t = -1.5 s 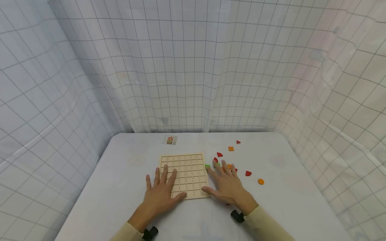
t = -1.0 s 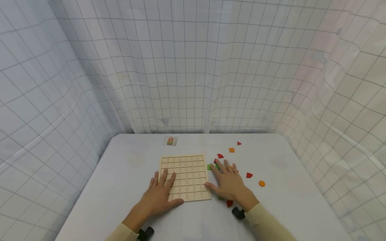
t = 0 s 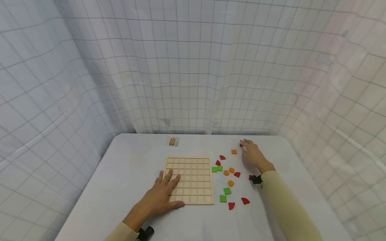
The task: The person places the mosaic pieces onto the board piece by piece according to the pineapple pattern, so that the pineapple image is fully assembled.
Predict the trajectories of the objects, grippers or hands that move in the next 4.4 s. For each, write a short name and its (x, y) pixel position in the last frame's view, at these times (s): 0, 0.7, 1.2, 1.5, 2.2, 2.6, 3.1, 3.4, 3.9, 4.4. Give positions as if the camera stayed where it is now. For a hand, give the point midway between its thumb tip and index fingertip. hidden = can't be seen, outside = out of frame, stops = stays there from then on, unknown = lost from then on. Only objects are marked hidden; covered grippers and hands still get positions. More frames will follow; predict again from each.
red triangle piece: (241, 145) (240, 148) (241, 151) (237, 150) (216, 155) (203, 159) (194, 163) stops
right hand: (234, 146) (235, 149) (234, 152) (230, 151) (210, 154) (197, 157) (188, 160) (186, 161) (186, 165) (189, 165)

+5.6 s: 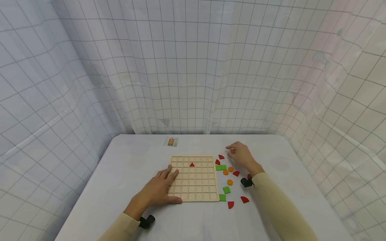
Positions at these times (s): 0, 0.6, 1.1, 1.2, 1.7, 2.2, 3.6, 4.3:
orange square piece: hidden (233, 151) (232, 153) (232, 153) (232, 154) (229, 153) (198, 164) (192, 167)
right hand: (221, 151) (226, 153) (225, 154) (225, 154) (225, 153) (222, 153) (191, 163) (186, 165)

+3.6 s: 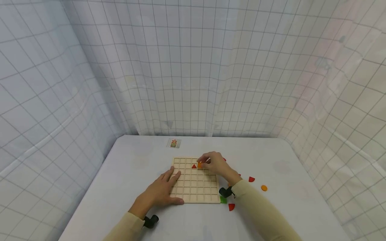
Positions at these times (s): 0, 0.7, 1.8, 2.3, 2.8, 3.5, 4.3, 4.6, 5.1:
orange square piece: (200, 165) (194, 169) stops
red quarter-circle piece: (220, 164) (220, 164) (220, 164) (220, 164) (220, 163) (219, 163) (220, 161) (218, 160) (210, 165)
right hand: (193, 164) (188, 167) (190, 171) (202, 165) (211, 164) (211, 162) (212, 160) (212, 159) (204, 163)

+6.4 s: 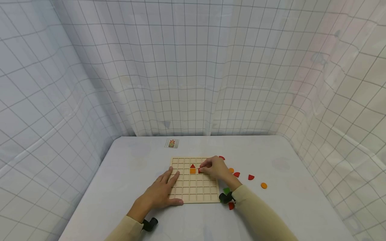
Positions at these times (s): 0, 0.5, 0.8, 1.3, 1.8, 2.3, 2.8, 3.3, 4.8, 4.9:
right hand: (194, 169) (193, 170) (193, 170) (193, 169) (199, 163) (211, 156) (214, 158) (214, 159) (208, 158) (207, 159)

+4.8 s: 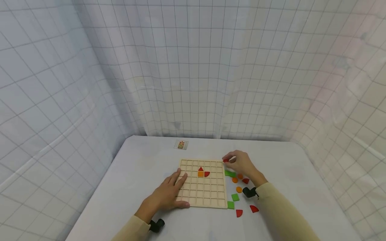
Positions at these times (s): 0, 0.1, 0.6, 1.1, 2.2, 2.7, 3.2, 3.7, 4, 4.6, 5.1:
red quarter-circle piece: (226, 161) (224, 160) (220, 164) (213, 166) (194, 173) stops
right hand: (217, 162) (216, 162) (211, 165) (204, 168) (188, 175) (188, 172) (193, 168) (211, 167) (221, 166) (231, 172) (226, 173)

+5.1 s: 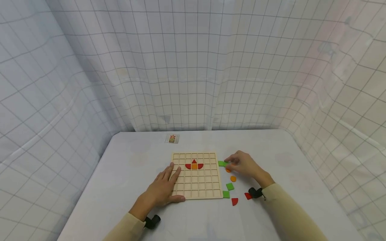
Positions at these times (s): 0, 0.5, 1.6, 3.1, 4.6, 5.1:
orange circle piece: hidden hidden (234, 166) (214, 167) (196, 172) (195, 172)
right hand: (219, 164) (217, 165) (226, 167) (207, 167) (188, 175) (187, 174)

